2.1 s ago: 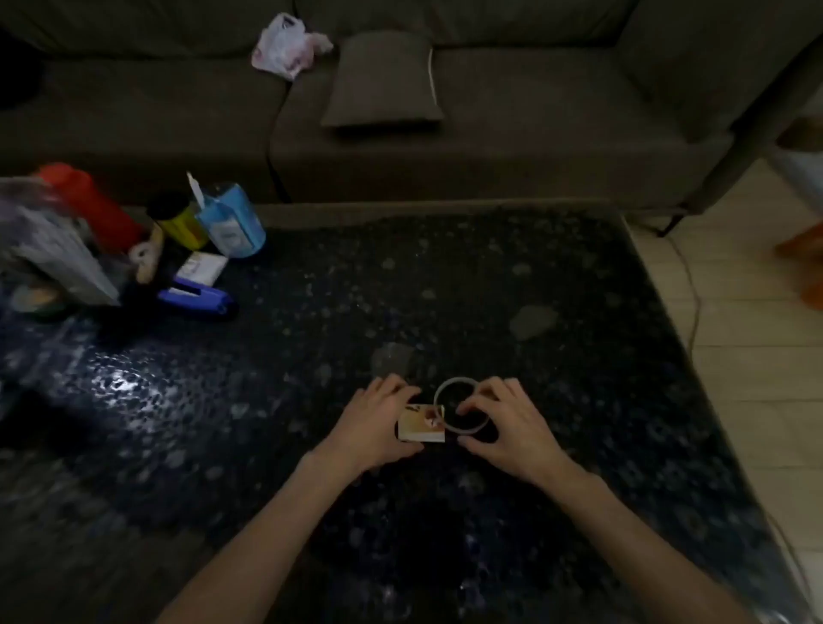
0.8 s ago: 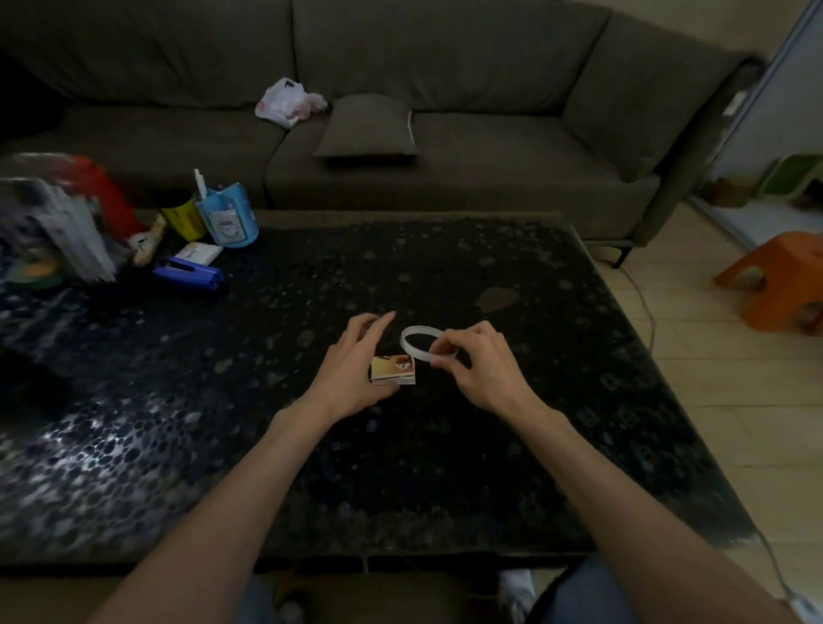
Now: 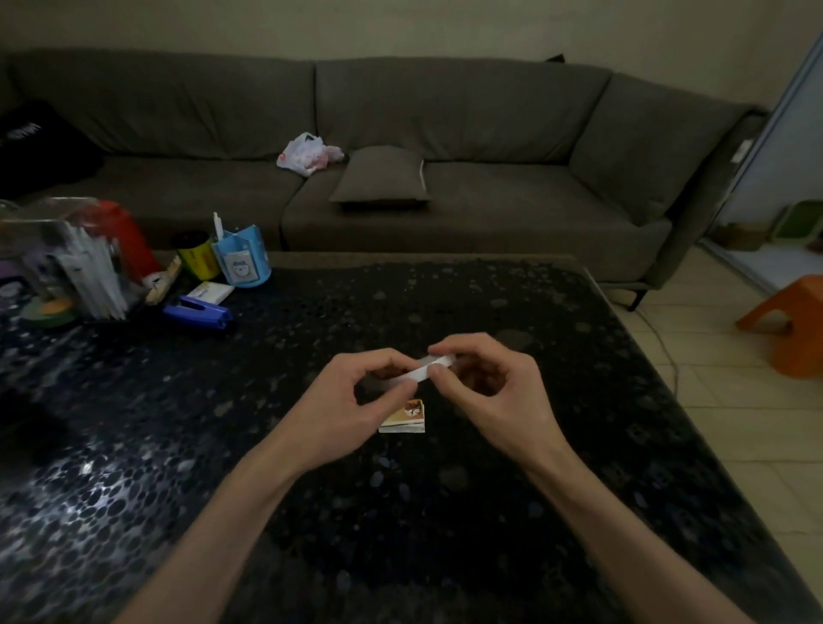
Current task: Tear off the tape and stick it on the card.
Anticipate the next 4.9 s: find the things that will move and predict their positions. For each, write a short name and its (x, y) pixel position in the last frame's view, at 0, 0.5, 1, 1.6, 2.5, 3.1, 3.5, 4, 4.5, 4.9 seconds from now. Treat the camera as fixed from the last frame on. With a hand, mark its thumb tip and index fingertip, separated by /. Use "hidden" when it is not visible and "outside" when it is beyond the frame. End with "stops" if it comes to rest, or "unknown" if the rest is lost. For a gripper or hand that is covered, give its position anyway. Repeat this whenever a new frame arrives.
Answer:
white tape roll: (418, 373) (407, 350) (403, 358) (404, 383) (393, 376) (396, 377) (404, 373) (407, 376) (398, 396) (393, 396)
left hand: (413, 381)/(433, 370) (413, 376)/(434, 340) (403, 369)/(420, 370) (396, 385)/(408, 375) (385, 379)/(400, 368) (396, 379)/(406, 383) (395, 371)/(407, 381) (398, 372)/(413, 382) (387, 392)/(402, 396) (375, 398)/(397, 395)
right hand: (435, 371)/(436, 344) (432, 366)/(431, 340) (423, 368)/(416, 338) (405, 388)/(403, 391) (414, 371)/(407, 382) (411, 373)/(404, 380) (411, 372)/(409, 378) (418, 366)/(410, 376) (412, 386)/(408, 397) (414, 381)/(410, 392)

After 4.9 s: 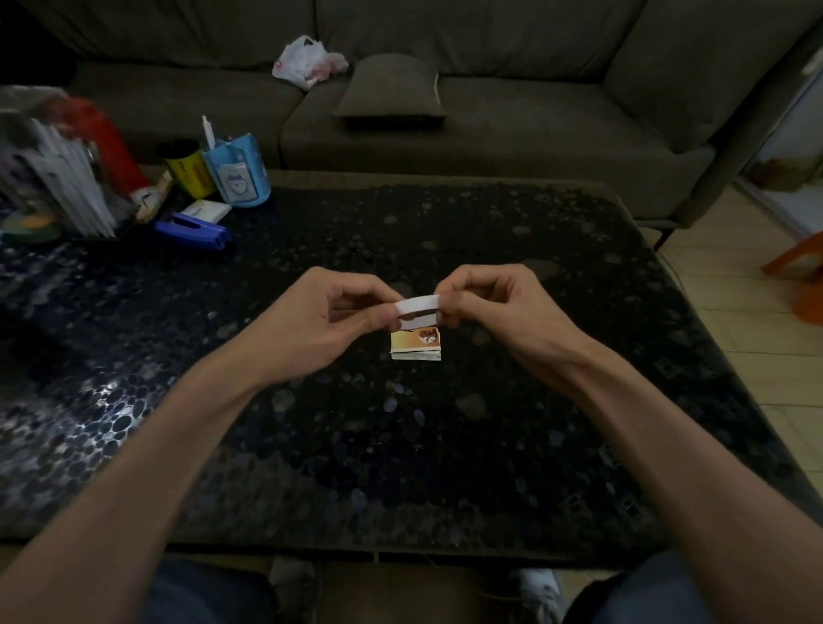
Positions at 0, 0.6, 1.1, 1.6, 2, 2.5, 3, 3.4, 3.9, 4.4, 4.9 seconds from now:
white tape roll: (414, 311) (414, 312) (406, 289) (394, 278) (400, 280) (401, 285) (403, 280) (407, 289) (408, 293) (422, 334) (353, 274)
small piece of tape: hidden hidden hidden hidden hidden hidden (418, 280) (420, 283) (433, 233) (418, 252) (435, 264)
left hand: (396, 312)/(419, 310) (417, 319)/(434, 314) (416, 306)/(430, 290) (411, 300)/(436, 289) (415, 305)/(435, 296) (411, 287)/(434, 289) (413, 285)/(438, 282) (417, 293)/(433, 312) (397, 266)/(423, 296) (428, 268)/(468, 312) (417, 271)/(423, 256)
right hand: (437, 298)/(433, 308) (432, 307)/(432, 313) (438, 288)/(439, 261) (425, 292)/(427, 266) (423, 291)/(436, 262) (427, 283)/(423, 273) (426, 293)/(424, 265) (427, 293)/(425, 287) (439, 274)/(433, 234) (431, 287)/(422, 250) (449, 290)/(433, 257)

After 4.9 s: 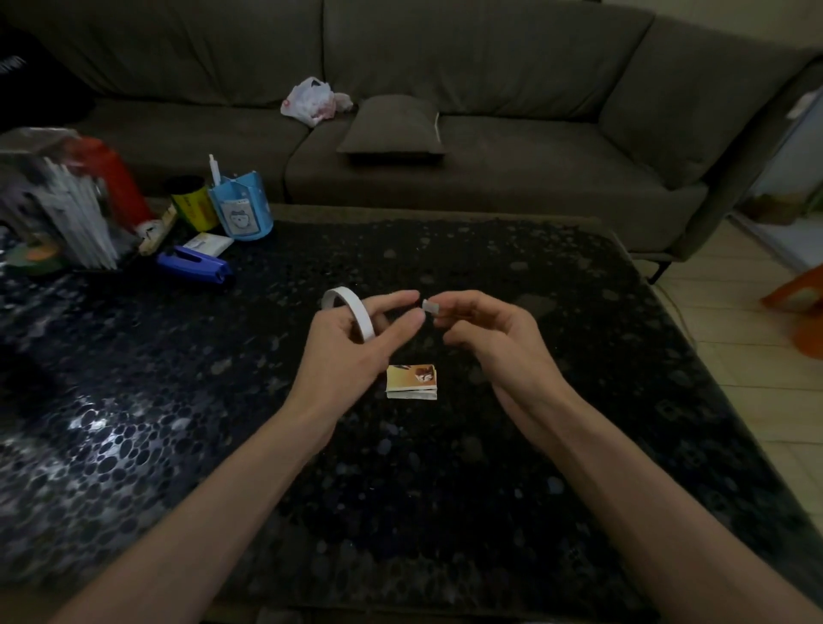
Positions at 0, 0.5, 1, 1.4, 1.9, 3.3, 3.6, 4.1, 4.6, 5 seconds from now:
white tape roll: (347, 318) (322, 314) (342, 324) (360, 317) (365, 322) (344, 317) (352, 320) (339, 319) (370, 332) (374, 329)
small piece of tape: (430, 308) (406, 311) (411, 313) (429, 317) (436, 313) (414, 312) (419, 314) (408, 318) (433, 310) (447, 292)
left hand: (411, 315)/(418, 300) (398, 313)/(398, 307) (392, 312)/(403, 311) (400, 310)/(428, 318) (408, 312)/(435, 319) (405, 322)/(411, 310) (412, 322)/(420, 312) (404, 318)/(411, 310) (419, 343)/(440, 305) (423, 345)/(443, 292)
right hand: (444, 333)/(427, 302) (421, 346)/(404, 300) (434, 318)/(436, 298) (437, 320)/(436, 310) (442, 319)/(438, 307) (430, 324)/(426, 314) (428, 323)/(425, 309) (419, 318)/(418, 306) (444, 316)/(445, 302) (457, 308)/(453, 298)

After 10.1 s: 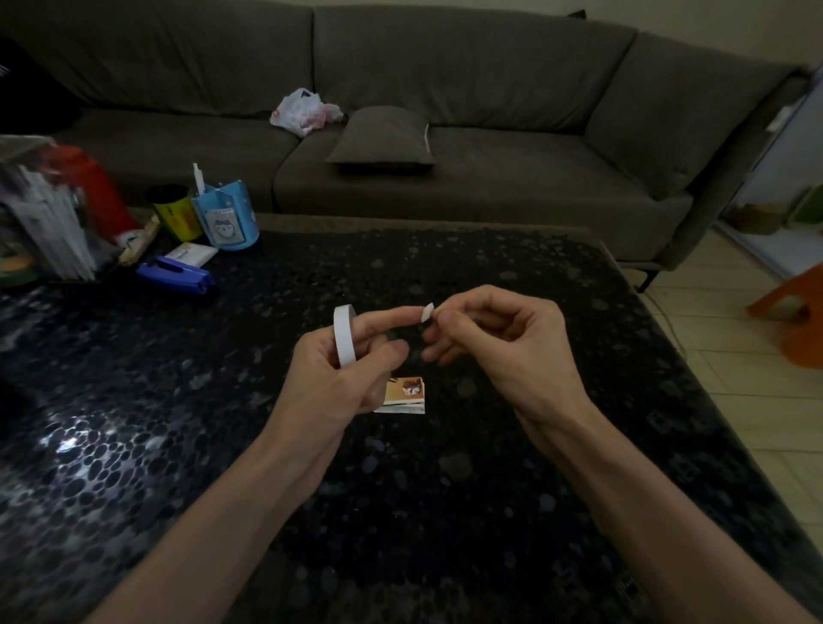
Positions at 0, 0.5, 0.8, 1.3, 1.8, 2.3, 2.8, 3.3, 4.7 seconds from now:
white tape roll: (345, 337) (355, 342) (356, 342) (342, 337) (348, 340) (333, 337) (327, 340) (336, 340) (341, 340)
small piece of tape: (427, 313) (437, 311) (440, 312) (426, 304) (426, 318) (417, 324) (399, 326) (406, 327) (421, 329)
left hand: (401, 345)/(422, 313) (405, 354)/(432, 310) (409, 351)/(434, 309) (401, 345)/(418, 305) (409, 344)/(424, 320) (403, 329)/(411, 327) (389, 328)/(396, 325) (388, 340)/(410, 329) (399, 350)/(418, 333)
right hand: (442, 318)/(435, 317) (440, 318)/(438, 316) (446, 313)/(439, 313) (440, 314)/(423, 312) (435, 328)/(431, 313) (432, 318)/(437, 315) (419, 334)/(419, 324) (416, 338)/(415, 323) (421, 338)/(422, 335)

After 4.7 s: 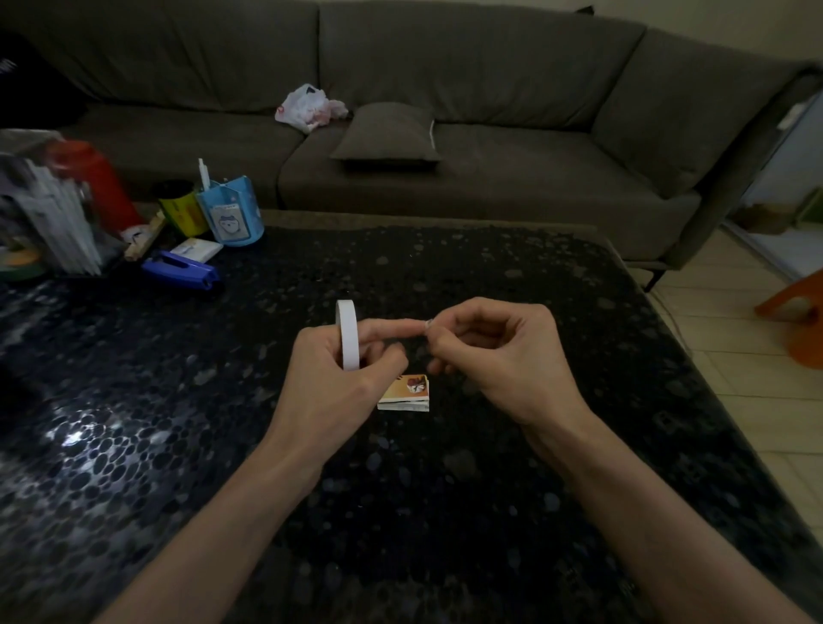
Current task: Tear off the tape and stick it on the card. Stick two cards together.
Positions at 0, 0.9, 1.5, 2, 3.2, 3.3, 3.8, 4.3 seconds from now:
white tape roll: (347, 336) (338, 344) (341, 348) (309, 359) (301, 385) (311, 391) (319, 391) (321, 395)
yellow-orange picture card: (405, 390) (405, 390) (405, 390) (405, 390) (392, 456) stops
small piece of tape: (427, 325) (405, 323) (404, 332) (371, 344) (365, 379) (378, 390) (381, 393) (388, 399)
white tape backing scrap: hidden (455, 345) (501, 408) hidden (498, 410) stops
left hand: (405, 346)/(425, 330) (388, 352)/(406, 325) (388, 357)/(406, 332) (351, 368)/(370, 346) (347, 398)/(367, 383) (356, 406)/(377, 392) (365, 407)/(384, 397) (365, 412)/(386, 402)
right hand: (428, 335)/(429, 331) (458, 346)/(457, 347) (506, 389)/(487, 383) (438, 392)/(433, 364) (402, 437)/(390, 420) (410, 415)/(396, 387) (395, 405)/(382, 391) (392, 400)/(388, 395)

